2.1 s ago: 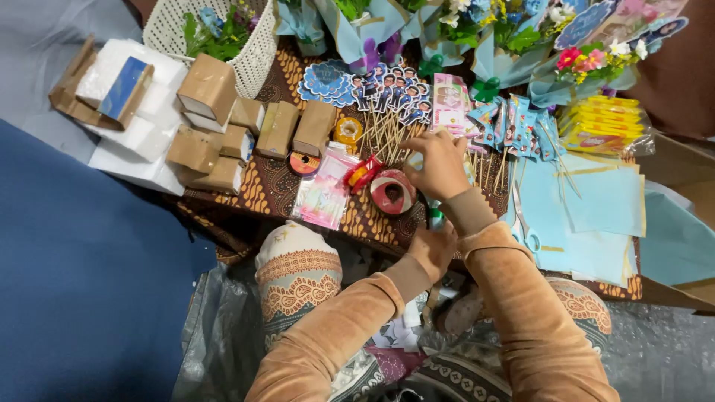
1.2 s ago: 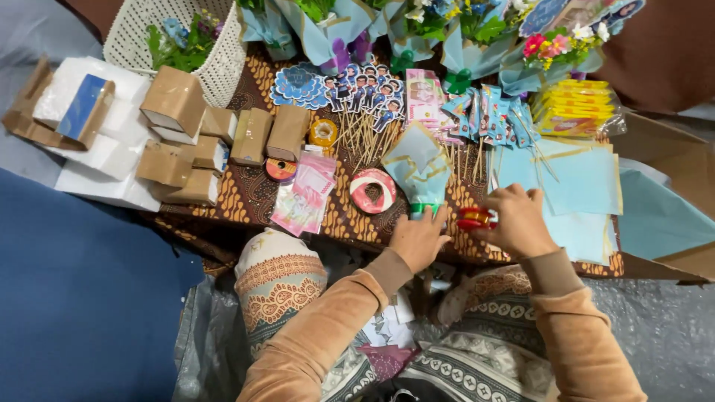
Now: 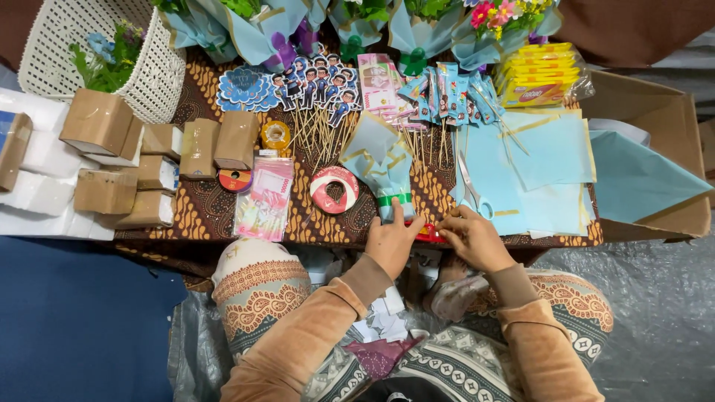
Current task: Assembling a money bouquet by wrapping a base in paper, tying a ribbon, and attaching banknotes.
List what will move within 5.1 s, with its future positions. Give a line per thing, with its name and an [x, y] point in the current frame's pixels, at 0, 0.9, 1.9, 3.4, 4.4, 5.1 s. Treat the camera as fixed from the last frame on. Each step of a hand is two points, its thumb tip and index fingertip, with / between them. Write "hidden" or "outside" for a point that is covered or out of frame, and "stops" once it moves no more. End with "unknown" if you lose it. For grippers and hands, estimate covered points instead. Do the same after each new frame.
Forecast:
red tape dispenser: [430, 233] [428, 234] [431, 234] [454, 227] [443, 229] [443, 229]
left hand: [401, 233]/[412, 221] [400, 232]/[413, 221] [399, 233]/[410, 221] [415, 248]/[402, 213] [381, 243]/[391, 211] [380, 241]/[390, 213]
right hand: [444, 234]/[440, 231] [442, 232]/[443, 230] [458, 237]/[457, 237] [453, 220]/[455, 197] [403, 204]/[402, 203] [403, 204]/[402, 203]

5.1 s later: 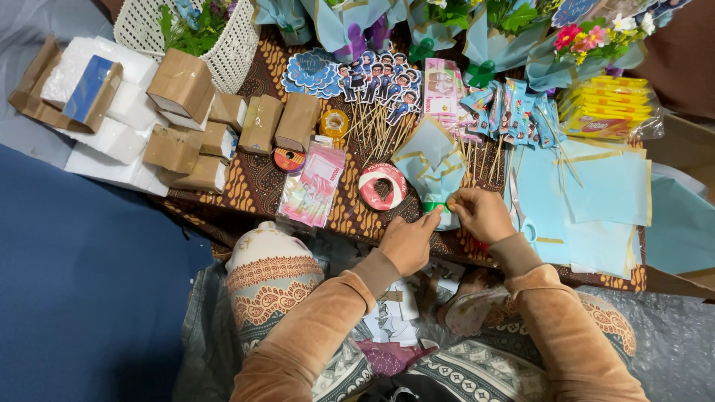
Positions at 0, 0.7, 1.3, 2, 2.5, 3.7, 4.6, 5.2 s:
light blue paper-wrapped bouquet base: [431, 169] [431, 172] [432, 168] [483, 166] [446, 216] [490, 202] [498, 210] [465, 147]
left hand: [423, 242]/[438, 215] [431, 241]/[445, 217] [435, 241]/[438, 218] [439, 196]/[441, 172] [419, 217]/[434, 218] [446, 244]/[436, 221] [447, 255]/[457, 203] [450, 218]/[438, 174]
right hand: [453, 209]/[453, 209] [452, 211]/[460, 202] [453, 208]/[461, 198] [472, 219]/[473, 199] [476, 233]/[463, 212] [512, 197]/[521, 167] [533, 175]/[541, 170] [493, 200]/[486, 176]

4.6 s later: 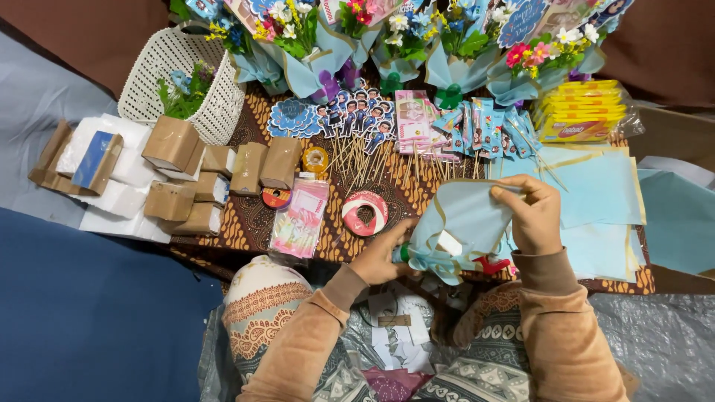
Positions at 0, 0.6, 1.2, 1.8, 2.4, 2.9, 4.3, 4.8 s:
light blue paper-wrapped bouquet base: [458, 229] [421, 173] [416, 172] [428, 179] [415, 192] stops
red tape dispenser: [490, 266] [490, 266] [490, 266] [490, 266] [490, 266] [479, 250] [508, 200] [526, 198]
left hand: [422, 277]/[426, 225] [421, 240]/[406, 199] [420, 232]/[413, 200] [421, 234]/[414, 218] [415, 232]/[413, 229] [467, 274]/[478, 229] [406, 242]/[391, 208] [325, 210]/[313, 195]
right hand: [491, 191]/[499, 185] [456, 219]/[452, 196] [435, 232]/[432, 230] [437, 230]/[449, 230] [491, 220]/[495, 207] [518, 218]/[528, 204] [521, 210]/[524, 204] [516, 216]/[542, 197]

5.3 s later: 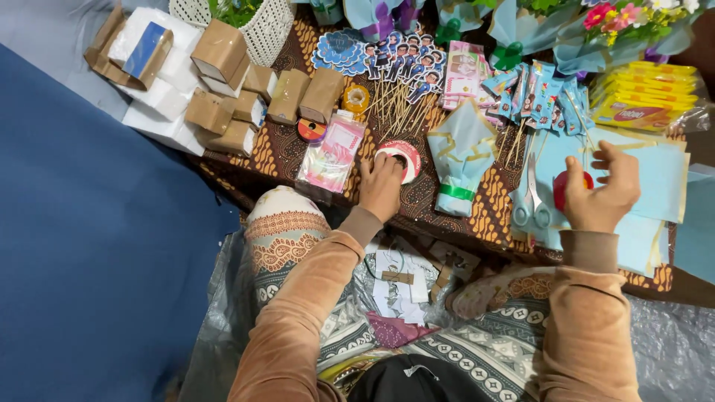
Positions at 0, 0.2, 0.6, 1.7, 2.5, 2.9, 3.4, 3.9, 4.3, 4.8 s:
green ribbon spool with red and white label: [398, 162] [410, 165] [420, 171] [402, 218] [413, 224] [417, 227] [413, 223] [420, 234] [425, 240] [423, 243]
left hand: [394, 186]/[398, 173] [403, 185]/[404, 179] [420, 195]/[414, 185] [415, 206]/[426, 204] [429, 209]/[432, 201] [409, 186]/[415, 176] [404, 177]/[406, 160] [415, 195]/[428, 192] [434, 197]/[438, 195] [436, 197]/[434, 202]
right hand: [571, 161]/[600, 143] [520, 164]/[530, 153] [449, 186]/[461, 153] [477, 180]/[478, 185] [512, 173]/[510, 177] [468, 187]/[474, 185] [450, 186]/[446, 186] [434, 195]/[433, 190] [442, 193]/[449, 181] [440, 211]/[443, 206]

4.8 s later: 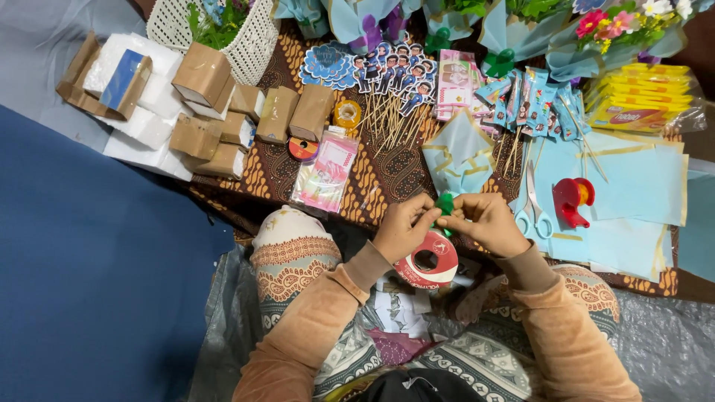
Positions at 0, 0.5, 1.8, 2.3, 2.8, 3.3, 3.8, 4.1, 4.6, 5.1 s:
green ribbon spool with red and white label: [427, 260] [427, 256] [431, 265] [432, 258] [426, 260] [440, 261] [441, 260] [439, 265] [433, 264] [414, 270]
left hand: [437, 211]/[436, 216] [434, 207]/[438, 211] [442, 213]/[444, 194] [431, 204]/[433, 206] [432, 205]/[435, 206] [432, 213]/[432, 212] [436, 209]/[436, 211] [441, 211]/[441, 211] [444, 217]/[440, 206] [440, 227]/[446, 216]
right hand: [442, 226]/[445, 220] [445, 216]/[447, 214] [444, 201]/[455, 208] [460, 203]/[457, 198] [449, 212]/[446, 207] [443, 207]/[442, 205] [443, 204]/[438, 208] [444, 203]/[444, 204] [448, 212]/[455, 204] [454, 212]/[457, 202]

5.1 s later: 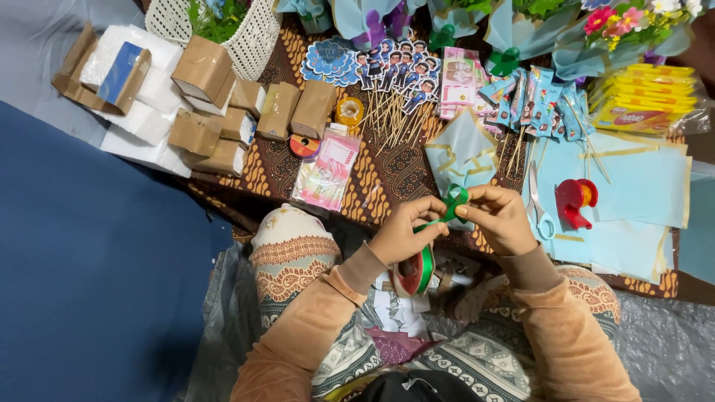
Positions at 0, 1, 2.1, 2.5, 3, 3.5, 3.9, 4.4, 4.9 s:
green ribbon spool with red and white label: [416, 268] [420, 260] [414, 263] [414, 278] [417, 264] [444, 220] [429, 243] [428, 246] [426, 249]
left hand: [443, 225]/[448, 214] [443, 215]/[438, 212] [424, 190]/[434, 212] [445, 221]/[452, 230] [445, 206]/[455, 219] [449, 221]/[451, 198] [430, 208]/[437, 209] [446, 216]/[448, 214] [442, 214]/[439, 214]
right hand: [456, 209]/[460, 200] [454, 213]/[447, 203] [446, 209]/[449, 208] [435, 222]/[435, 224] [430, 219]/[426, 219] [472, 181]/[472, 182] [453, 198]/[456, 196] [451, 212]/[452, 209] [443, 216]/[446, 211]

